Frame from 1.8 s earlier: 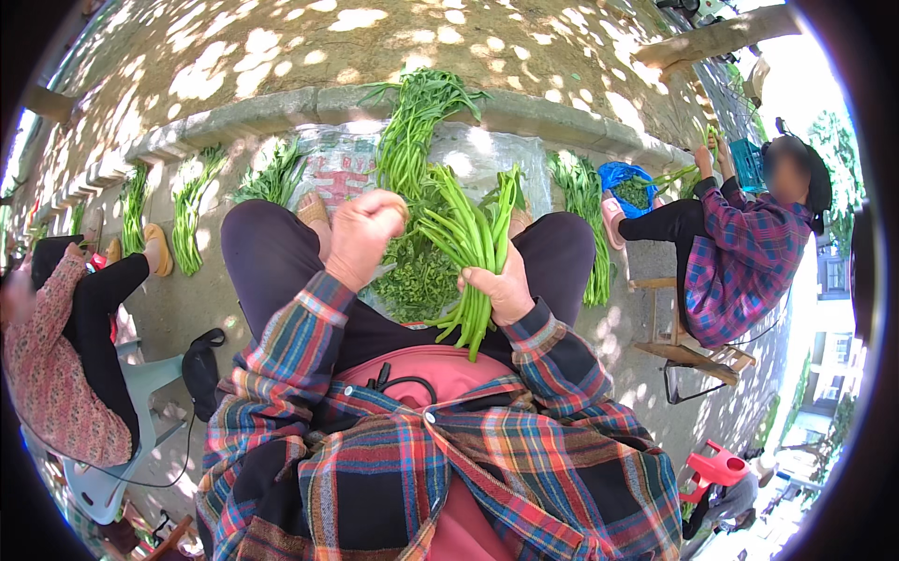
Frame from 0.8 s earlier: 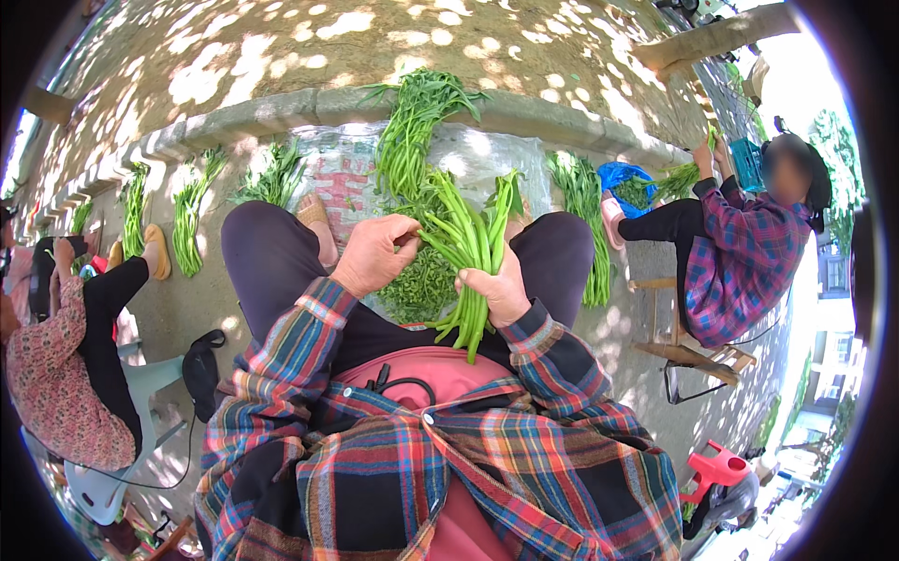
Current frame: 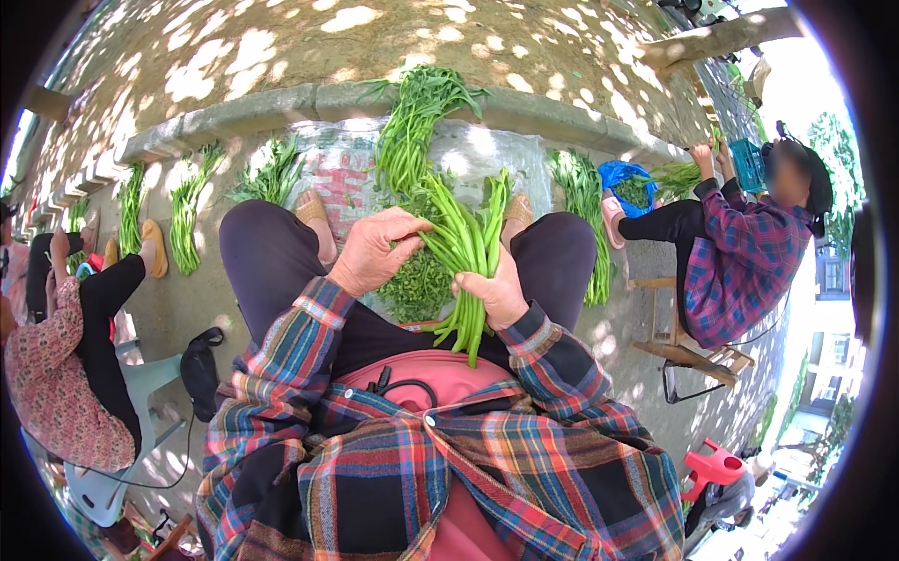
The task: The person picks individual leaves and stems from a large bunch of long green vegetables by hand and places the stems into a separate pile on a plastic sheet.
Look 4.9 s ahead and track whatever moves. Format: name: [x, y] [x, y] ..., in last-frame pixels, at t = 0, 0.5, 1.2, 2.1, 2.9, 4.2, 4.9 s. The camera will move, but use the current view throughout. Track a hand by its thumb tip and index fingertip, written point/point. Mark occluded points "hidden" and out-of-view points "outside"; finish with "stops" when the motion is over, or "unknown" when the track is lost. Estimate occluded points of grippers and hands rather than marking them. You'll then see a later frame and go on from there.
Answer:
left hand: [417, 243]/[428, 228] [396, 214]/[402, 204] [410, 242]/[418, 240] [433, 248]/[440, 234] [447, 250]/[455, 237] [423, 252]/[415, 251] [416, 250]/[423, 238]

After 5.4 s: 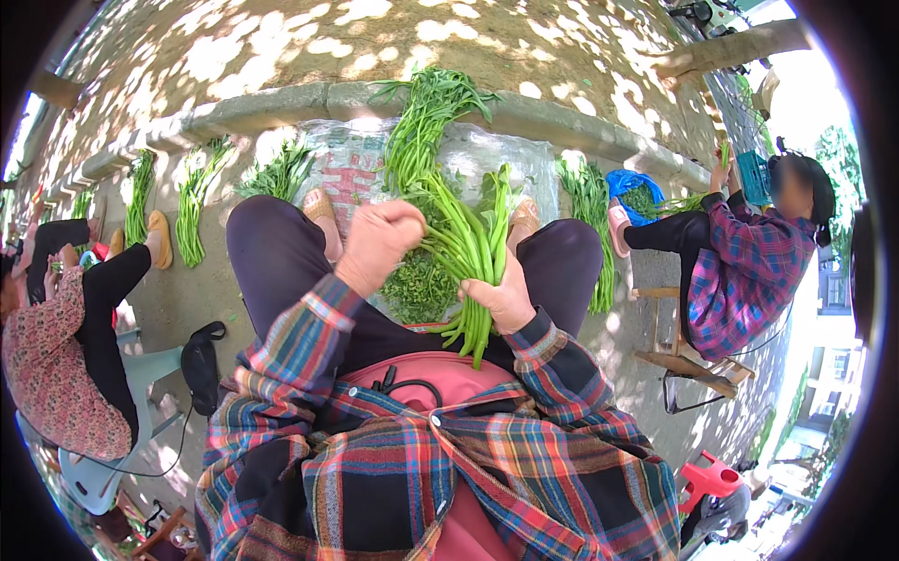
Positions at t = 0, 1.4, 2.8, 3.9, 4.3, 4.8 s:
bunch of long green vegetable stems: [475, 255] [445, 243] [385, 209] [404, 216] stops
left hand: [418, 229]/[424, 231] [450, 275]/[466, 256] [404, 203]/[403, 172] [431, 231]/[440, 208] [436, 243]/[444, 215] [437, 243]/[450, 228]
right hand: [464, 282]/[466, 243] [452, 255]/[452, 231] [471, 261]/[468, 245] [446, 270]/[450, 245] [451, 266]/[455, 249] [449, 266]/[454, 253]

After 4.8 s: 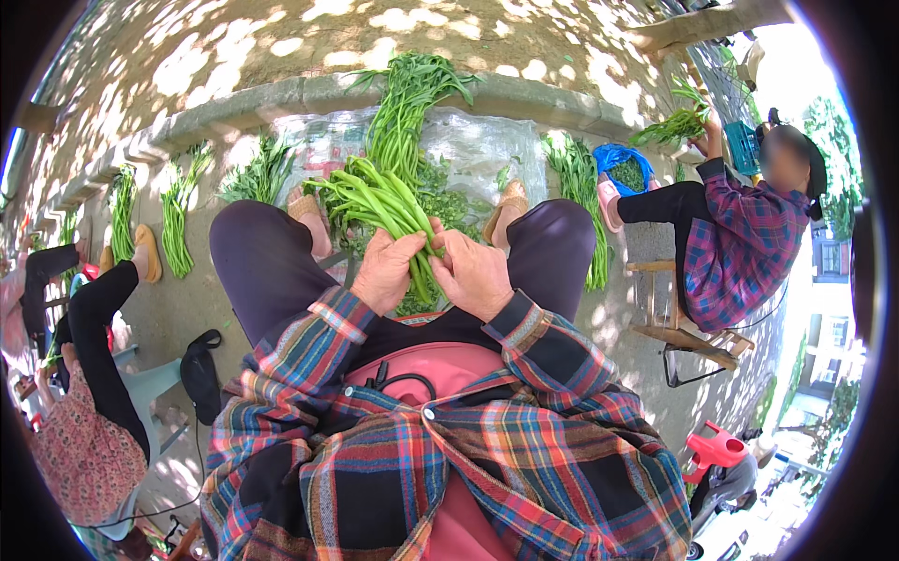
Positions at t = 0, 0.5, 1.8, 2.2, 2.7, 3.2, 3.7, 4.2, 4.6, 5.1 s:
bunch of long green vegetable stems: [389, 213] [384, 218] [344, 197] [226, 144] [183, 191] [156, 193] [141, 135] [252, 233] [248, 222] [248, 222]
left hand: [422, 237]/[434, 221] [434, 242]/[437, 224] [338, 169]/[357, 156] [212, 182]/[217, 173] [144, 203]/[144, 194] [133, 202]/[134, 188] [124, 165]/[118, 157] [249, 292]/[241, 281] [257, 281]/[228, 252] [261, 275]/[230, 249]
right hand: [436, 260]/[440, 246] [442, 257]/[451, 244] [432, 287]/[424, 270] [422, 306]/[413, 298] [422, 312]/[414, 305] [413, 314]/[405, 311] [408, 313]/[403, 312] [420, 318]/[416, 316] [401, 309]/[396, 304] [411, 308]/[407, 306]

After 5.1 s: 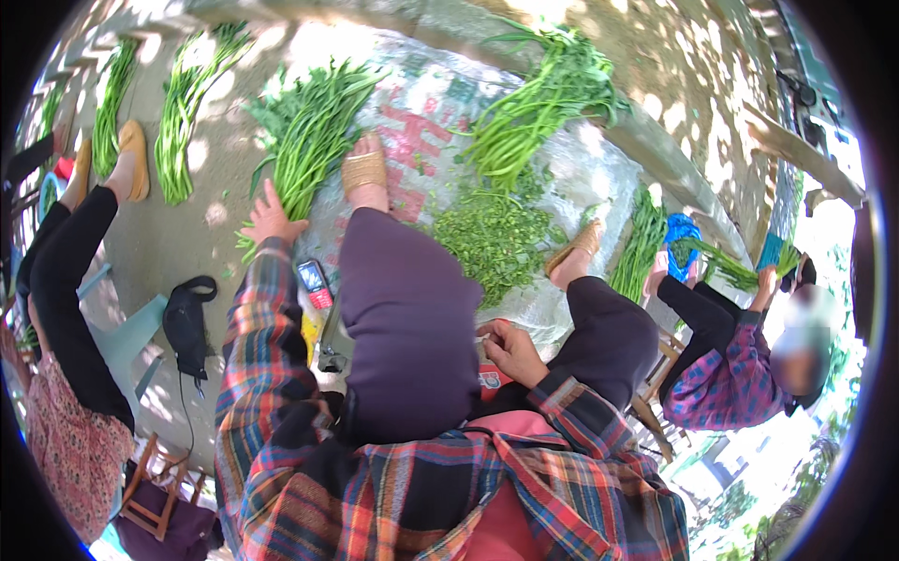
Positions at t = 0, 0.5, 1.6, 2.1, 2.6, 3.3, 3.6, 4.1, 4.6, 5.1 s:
bunch of long green vegetable stems: hidden hidden [498, 108] [499, 102] [499, 107] [530, 99] [520, 103] [535, 88] [626, 74] [558, 197]
left hand: [302, 220]/[268, 179] [422, 95]/[423, 68] [486, 131]/[474, 108] [483, 123]/[476, 114] [497, 127]/[490, 115] [524, 130]/[508, 106] [522, 141]/[500, 101] [525, 113]/[523, 97] [635, 81]/[627, 56] [561, 202]/[560, 194]
right hand: [486, 342]/[480, 335] [473, 368]/[462, 357] [532, 351]/[520, 342] [530, 350]/[517, 341] [530, 351]/[518, 341] [527, 362]/[515, 350] [536, 358]/[522, 345] [527, 358]/[515, 346] [524, 343]/[515, 332] [536, 355]/[527, 343]

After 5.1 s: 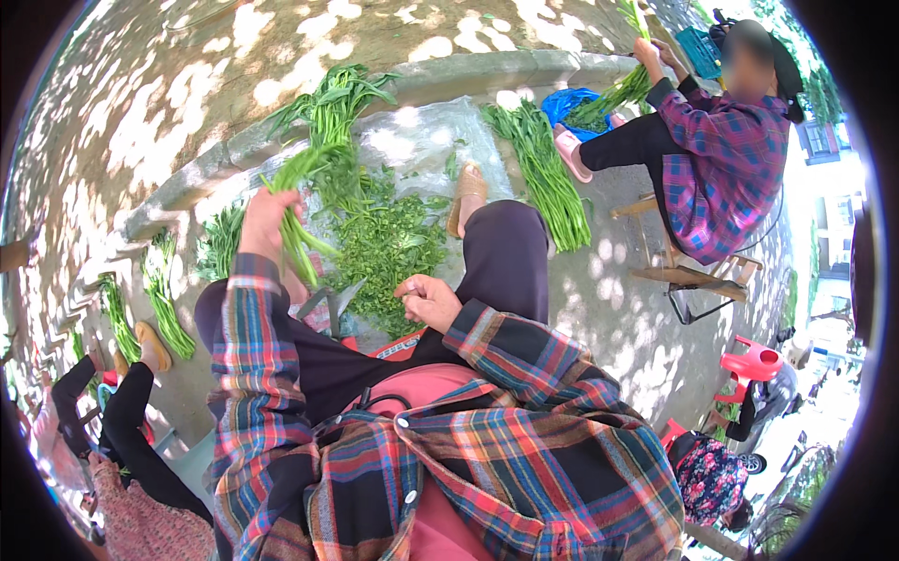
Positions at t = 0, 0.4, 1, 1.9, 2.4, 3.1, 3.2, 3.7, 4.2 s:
bunch of long green vegetable stems: [292, 189] [306, 246] [321, 266] [353, 250] [362, 274] [342, 280] [331, 282] [334, 272] [351, 246]
left hand: [296, 190]/[294, 186] [302, 232]/[307, 234] [337, 263]/[328, 249] [364, 291]/[342, 246] [363, 307]/[354, 265] [350, 304]/[351, 268] [338, 298]/[340, 265] [335, 267]/[336, 253] [362, 265]/[361, 244]
right hand: [406, 299]/[395, 294] [394, 291]/[383, 287] [363, 312]/[361, 291] [392, 285]/[390, 271] [387, 305]/[388, 300] [399, 279]/[400, 281] [418, 261]/[418, 262] [378, 292]/[374, 267] [366, 292]/[370, 245]

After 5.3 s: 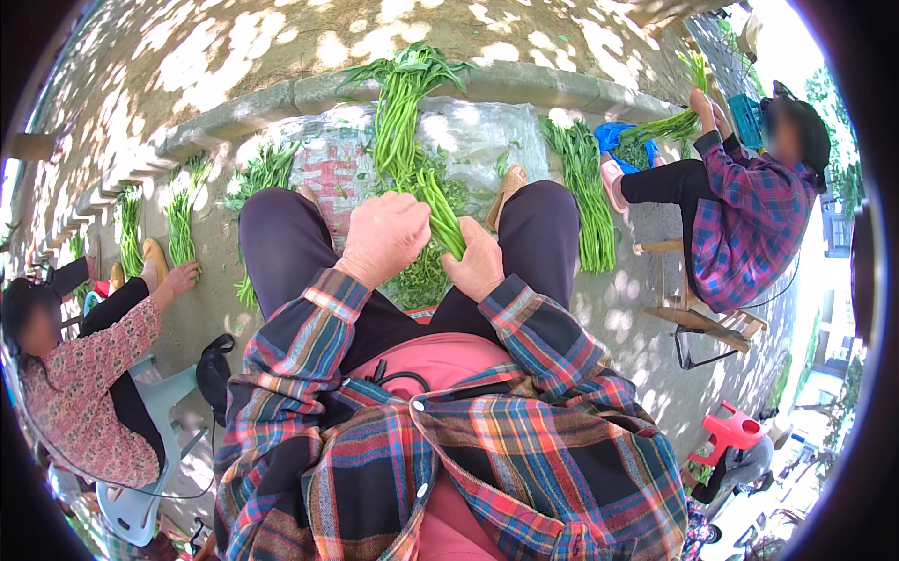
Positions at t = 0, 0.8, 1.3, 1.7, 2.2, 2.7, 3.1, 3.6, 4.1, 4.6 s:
bunch of long green vegetable stems: [444, 222] [470, 208] [473, 215] [464, 223] [465, 221] [473, 208] [451, 227] [426, 222] [416, 223] [427, 201]
left hand: [422, 220]/[422, 214] [424, 237]/[429, 223] [440, 179]/[430, 177] [414, 162]/[419, 168] [410, 186]/[413, 200] [413, 176]/[422, 176] [463, 228]/[475, 230] [431, 220]/[450, 212] [430, 225]/[437, 216] [442, 217]/[448, 206]
right hand: [448, 250]/[456, 232] [470, 239]/[464, 215] [469, 246]/[464, 223] [463, 256]/[459, 233] [463, 254]/[458, 230] [482, 251]/[475, 231] [442, 254]/[440, 227] [441, 251]/[429, 239] [441, 248]/[432, 241] [441, 233]/[438, 236]

